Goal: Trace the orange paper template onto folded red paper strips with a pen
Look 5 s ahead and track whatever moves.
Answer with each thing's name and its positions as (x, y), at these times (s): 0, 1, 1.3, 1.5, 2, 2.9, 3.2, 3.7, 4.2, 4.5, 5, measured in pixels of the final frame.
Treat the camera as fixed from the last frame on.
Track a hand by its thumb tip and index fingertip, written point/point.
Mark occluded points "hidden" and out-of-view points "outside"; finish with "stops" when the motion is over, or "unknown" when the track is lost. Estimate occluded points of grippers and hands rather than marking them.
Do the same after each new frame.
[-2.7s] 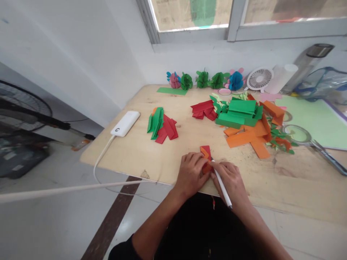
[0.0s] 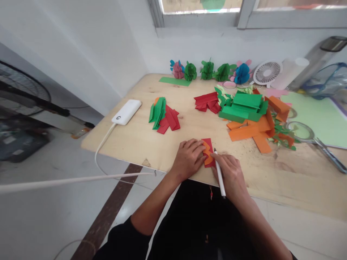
white pen: (220, 174) (219, 174) (219, 174) (219, 174) (219, 174) (218, 173) (217, 173) (214, 171) stops
right hand: (214, 166)/(209, 154) (214, 165)/(209, 153) (214, 165)/(209, 153) (215, 165)/(209, 153) (215, 165)/(209, 154) (214, 165)/(209, 155) (212, 163)/(208, 154) (209, 162)/(206, 154) stops

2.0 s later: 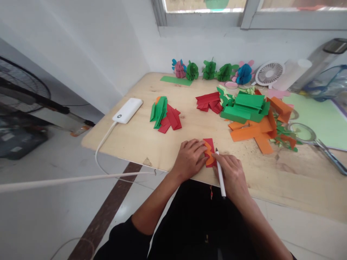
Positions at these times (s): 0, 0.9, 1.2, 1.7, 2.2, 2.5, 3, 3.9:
white pen: (221, 175) (220, 173) (219, 173) (216, 172) (214, 170) stops
left hand: (208, 157)/(208, 150) (208, 157)/(207, 150) (208, 156)/(207, 150) (208, 156)/(207, 150) (207, 157)/(208, 150) (207, 159)/(207, 150) (206, 160)/(205, 151) (203, 164)/(207, 157)
right hand: (217, 166)/(211, 154) (216, 165)/(211, 156) (214, 163)/(210, 154) (211, 162)/(208, 154) stops

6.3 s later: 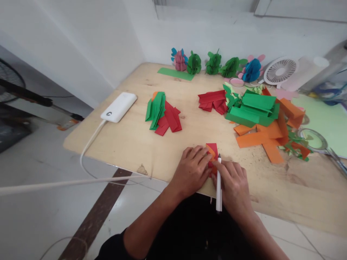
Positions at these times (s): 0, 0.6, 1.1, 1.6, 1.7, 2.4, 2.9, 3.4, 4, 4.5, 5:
white pen: (219, 183) (235, 182) (238, 150) (232, 141) (231, 142) (229, 143) (228, 145) (231, 148) (237, 155) (239, 161) (240, 164)
right hand: (215, 173)/(212, 164) (221, 168)/(217, 158) (219, 144)/(217, 143) (212, 142)/(213, 143) (212, 142)/(213, 143) (210, 142)/(211, 144) (210, 144)/(210, 145) (213, 146)/(213, 148) (217, 152)/(216, 153) (220, 157)/(219, 156) (220, 158)/(219, 158)

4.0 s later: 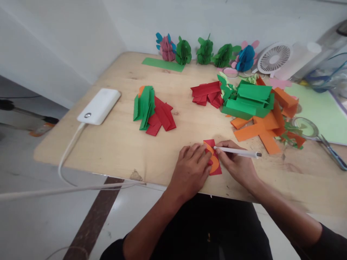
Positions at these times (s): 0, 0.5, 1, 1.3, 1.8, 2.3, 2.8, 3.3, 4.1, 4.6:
white pen: (237, 151) (240, 157) (241, 160) (240, 161) (240, 159) (241, 160) (245, 164) (246, 168) (248, 171) (247, 171)
right hand: (217, 149)/(215, 149) (220, 154)/(218, 153) (220, 155)/(219, 155) (220, 157)/(218, 157) (219, 157)/(218, 158) (221, 158)/(220, 159) (224, 161)/(222, 161) (225, 164)/(224, 163) (226, 166)/(225, 166) (226, 166)/(225, 166)

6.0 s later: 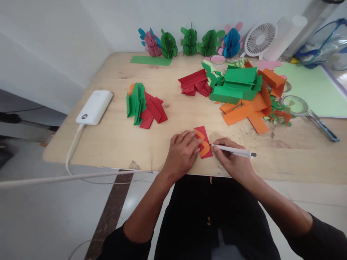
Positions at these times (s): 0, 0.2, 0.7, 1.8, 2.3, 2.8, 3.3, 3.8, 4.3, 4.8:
white pen: (233, 150) (233, 150) (233, 150) (236, 150) (226, 162) (223, 166) (236, 161) (231, 159) stops
right hand: (213, 147)/(214, 148) (214, 147)/(214, 148) (214, 147)/(213, 148) (215, 147)/(214, 147) (212, 152)/(204, 144) (211, 155)/(203, 146) (215, 154)/(209, 149) (208, 158)/(208, 158) stops

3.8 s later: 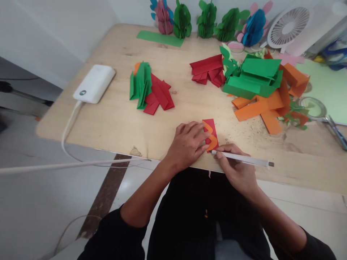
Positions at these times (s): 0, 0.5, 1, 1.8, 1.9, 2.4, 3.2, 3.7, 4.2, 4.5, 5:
white pen: (242, 158) (240, 158) (239, 157) (240, 157) (240, 157) (242, 158) (244, 157) (246, 156) (246, 155) stops
right hand: (217, 153)/(216, 153) (215, 154)/(215, 154) (215, 154)/(215, 154) (217, 153)/(216, 154) (217, 153)/(216, 154) (218, 153)/(218, 153) (221, 151)/(220, 151) (222, 150)/(221, 151) (224, 149)/(223, 150) stops

